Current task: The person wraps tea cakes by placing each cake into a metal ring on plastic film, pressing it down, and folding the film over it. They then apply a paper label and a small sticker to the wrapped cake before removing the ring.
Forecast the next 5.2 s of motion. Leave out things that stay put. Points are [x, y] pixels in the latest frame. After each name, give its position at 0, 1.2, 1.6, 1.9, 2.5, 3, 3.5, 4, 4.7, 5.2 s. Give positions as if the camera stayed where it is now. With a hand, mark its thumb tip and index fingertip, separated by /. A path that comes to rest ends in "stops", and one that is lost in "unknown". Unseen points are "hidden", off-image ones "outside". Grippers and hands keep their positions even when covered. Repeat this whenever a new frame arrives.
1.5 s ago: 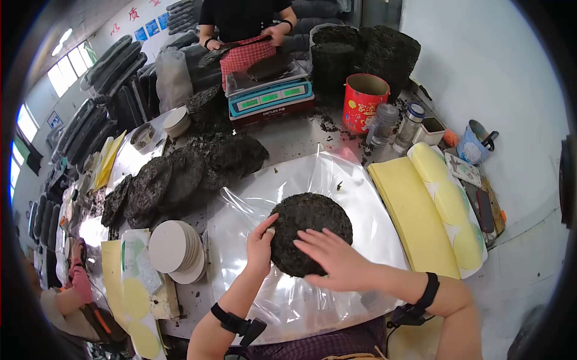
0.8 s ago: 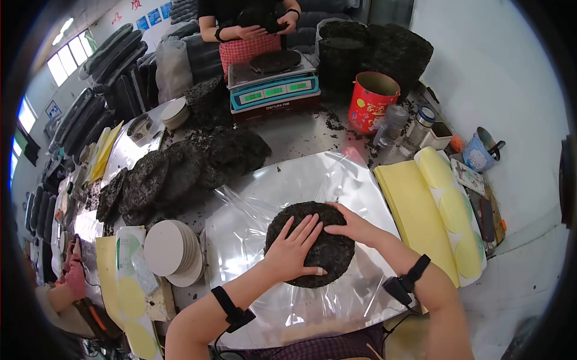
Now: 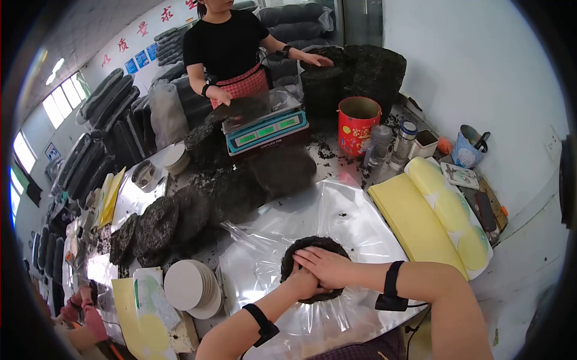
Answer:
dark round tea cake: [316, 268] [321, 272] [319, 271] [317, 266] [321, 280] [317, 285] [319, 280] stops
clear plastic film sheet: [311, 265] [322, 270] [307, 273] [311, 271] [320, 259] [317, 262] [318, 279] [324, 280] [327, 279] [328, 276]
left hand: [329, 294]/[325, 270] [326, 291]/[327, 271] [323, 313]/[326, 296] [308, 340]/[305, 329] [321, 277]/[315, 260] [317, 284]/[314, 269] [327, 285]/[312, 266] [326, 290]/[315, 264] [328, 290]/[315, 264] [326, 288]/[331, 263]
right hand: [318, 280]/[299, 257] [372, 336]/[364, 328] [334, 305]/[322, 279] [326, 306]/[317, 280] [326, 299]/[332, 292] [332, 273]/[335, 252] [327, 282]/[321, 277] [354, 286]/[349, 276] [418, 206]/[416, 192] [449, 150]/[450, 149]

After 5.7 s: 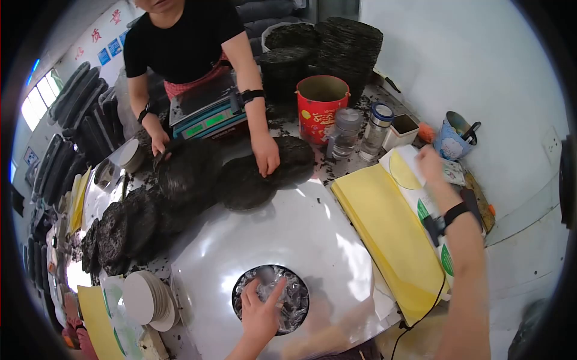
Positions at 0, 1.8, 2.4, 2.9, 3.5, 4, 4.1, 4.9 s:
dark round tea cake: [288, 160] [288, 160] [288, 160] [288, 160] [288, 160] [288, 160] [288, 160] [271, 152]
metal ring mold: [270, 300] [245, 351] [244, 315] [277, 299] [282, 328] [261, 292] [261, 287] [261, 287]
clear plastic film sheet: hidden [230, 330] [250, 295] [251, 296] [266, 292] [263, 312] [264, 291] [270, 279]
left hand: [281, 305]/[287, 281] [198, 334]/[198, 321] outside outside/[230, 357] outside outside outside [139, 325]/[134, 313]
right hand: [424, 159]/[427, 155] outside [279, 342]/[270, 332] [302, 337]/[302, 328] outside/[314, 356] [285, 344]/[278, 329] outside/[284, 359] [282, 158]/[270, 144]

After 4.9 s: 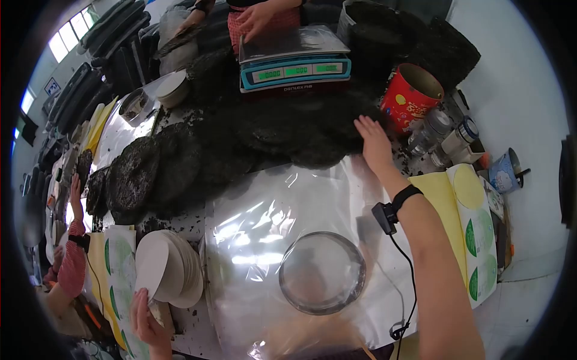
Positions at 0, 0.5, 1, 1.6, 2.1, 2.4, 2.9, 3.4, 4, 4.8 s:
dark round tea cake: [347, 124] [354, 161] [324, 276] [321, 269] [320, 264] [325, 262] [316, 262] [315, 270] [319, 259] [324, 281]
clear plastic film sheet: [311, 261] [311, 261] [311, 261] [311, 261] [311, 261] [311, 261] [315, 254] [312, 253] [309, 244] [325, 248]
white cardboard disc: [152, 265] [318, 272] hidden hidden hidden hidden hidden hidden hidden hidden
left hand: [155, 306]/[152, 291] [345, 296]/[345, 260] [339, 311]/[336, 266] [338, 305]/[339, 256] [332, 297]/[326, 256] [336, 284]/[338, 251] [330, 298]/[327, 251] [348, 323]/[353, 302] outside [339, 305]/[338, 290]
right hand: [371, 136]/[363, 117] [408, 216]/[398, 190] [369, 316]/[354, 308] [325, 298]/[321, 262] [322, 290]/[311, 254] [302, 304]/[291, 284] [377, 328]/[384, 311] [371, 322]/[373, 305] [325, 326]/[318, 289] [329, 335]/[339, 324]

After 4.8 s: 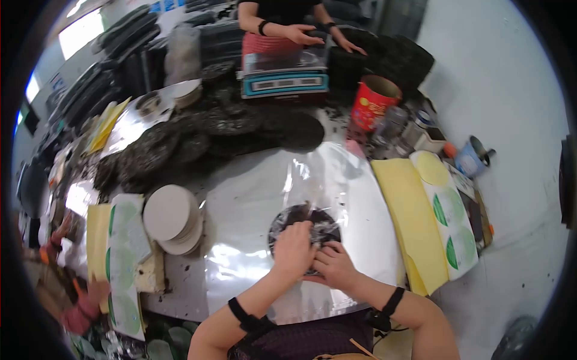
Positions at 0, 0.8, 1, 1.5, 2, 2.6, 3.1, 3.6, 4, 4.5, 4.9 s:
dark round tea cake: [305, 239] [303, 237] [312, 234] [306, 241] [300, 242] [297, 240] [223, 312] hidden hidden hidden hidden
metal ring mold: [305, 239] [305, 239] [305, 239] [305, 239] [305, 239] [297, 240] [284, 279] [292, 268] [286, 235] [293, 257] [307, 218]
clear plastic film sheet: [307, 220] [294, 244] [299, 240] [296, 240] [291, 242] [297, 241] [227, 309] hidden hidden hidden hidden
clear plastic film sheet: hidden hidden hidden hidden hidden hidden hidden [274, 237] [277, 231] [284, 257] [298, 232]
round green label sticker: [448, 207] [448, 207] [448, 207] [453, 198] [326, 227] [296, 238] [223, 314] hidden hidden hidden hidden
left hand: [315, 244]/[313, 226] [304, 243]/[300, 220] [320, 252]/[311, 223] [316, 249]/[309, 221] [314, 245]/[311, 223] [270, 229]/[268, 217] [246, 239]/[254, 225] [245, 310]/[243, 304] [246, 303]/[246, 301] [246, 260]/[248, 258] [237, 302]/[236, 294]
right hand: [309, 278]/[317, 265] [307, 239]/[298, 231] [335, 235]/[333, 224] [462, 203]/[465, 203] [331, 261]/[335, 230] [277, 259]/[270, 232] [257, 307]/[248, 288] [315, 301]/[304, 287] [302, 271]/[303, 260] [308, 300]/[311, 291] [336, 310]/[331, 291]

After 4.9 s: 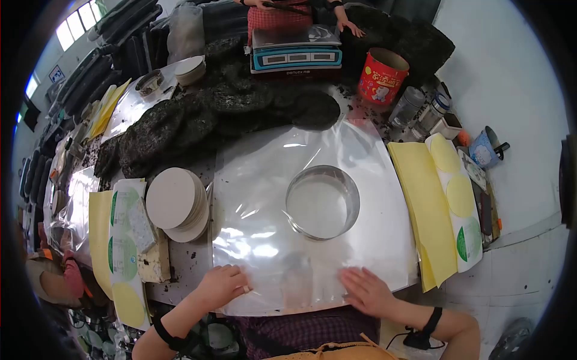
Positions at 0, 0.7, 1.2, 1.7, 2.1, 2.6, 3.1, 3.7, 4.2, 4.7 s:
dark round tea cake: [316, 110] [324, 97] [393, 98] [325, 201] [322, 201] [318, 209] [322, 203] [323, 201] [321, 197] [326, 193]
clear plastic film sheet: [311, 216] [317, 205] [317, 205] [317, 205] [317, 205] [317, 205] [317, 205] [317, 205] [316, 193] [309, 179]
white cardboard disc: [170, 197] [206, 186] [317, 205] hidden hidden hidden hidden hidden hidden hidden
left hand: [247, 293]/[246, 284] [209, 215]/[213, 202] [344, 224]/[340, 187] [344, 228]/[343, 179] [334, 228]/[335, 186] [328, 230]/[327, 203] [344, 221]/[339, 193] [344, 238]/[353, 208] [331, 236]/[336, 222] [344, 327]/[363, 298]
right hand: [349, 300]/[345, 280] [332, 107]/[330, 95] [410, 141]/[413, 111] [361, 224]/[347, 211] [332, 212]/[320, 189] [323, 222]/[308, 188] [315, 315]/[280, 265] [393, 276]/[393, 262] [332, 238]/[322, 204] [321, 236]/[322, 209]

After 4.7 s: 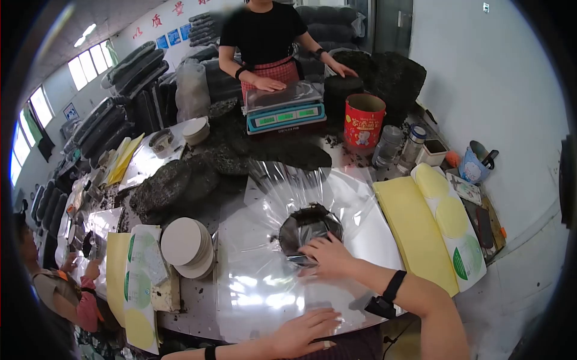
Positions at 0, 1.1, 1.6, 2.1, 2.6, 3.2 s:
dark round tea cake: [311, 236] [315, 262] stops
clear plastic film sheet: [298, 225] [309, 251] [311, 261] [313, 260] [312, 259] [314, 263]
round green label sticker: [467, 258] [467, 258] [467, 258] [467, 258] [494, 241] [323, 251]
left hand: [327, 348]/[342, 321] [319, 264]/[315, 240] [317, 260]/[317, 243] [324, 271]/[316, 242] [322, 270]/[316, 242] [324, 267]/[327, 248]
right hand: [305, 271]/[307, 249] [327, 239]/[328, 224] [319, 258]/[314, 249] [395, 251]/[400, 239] [514, 249]/[512, 250] [324, 293]/[326, 263]

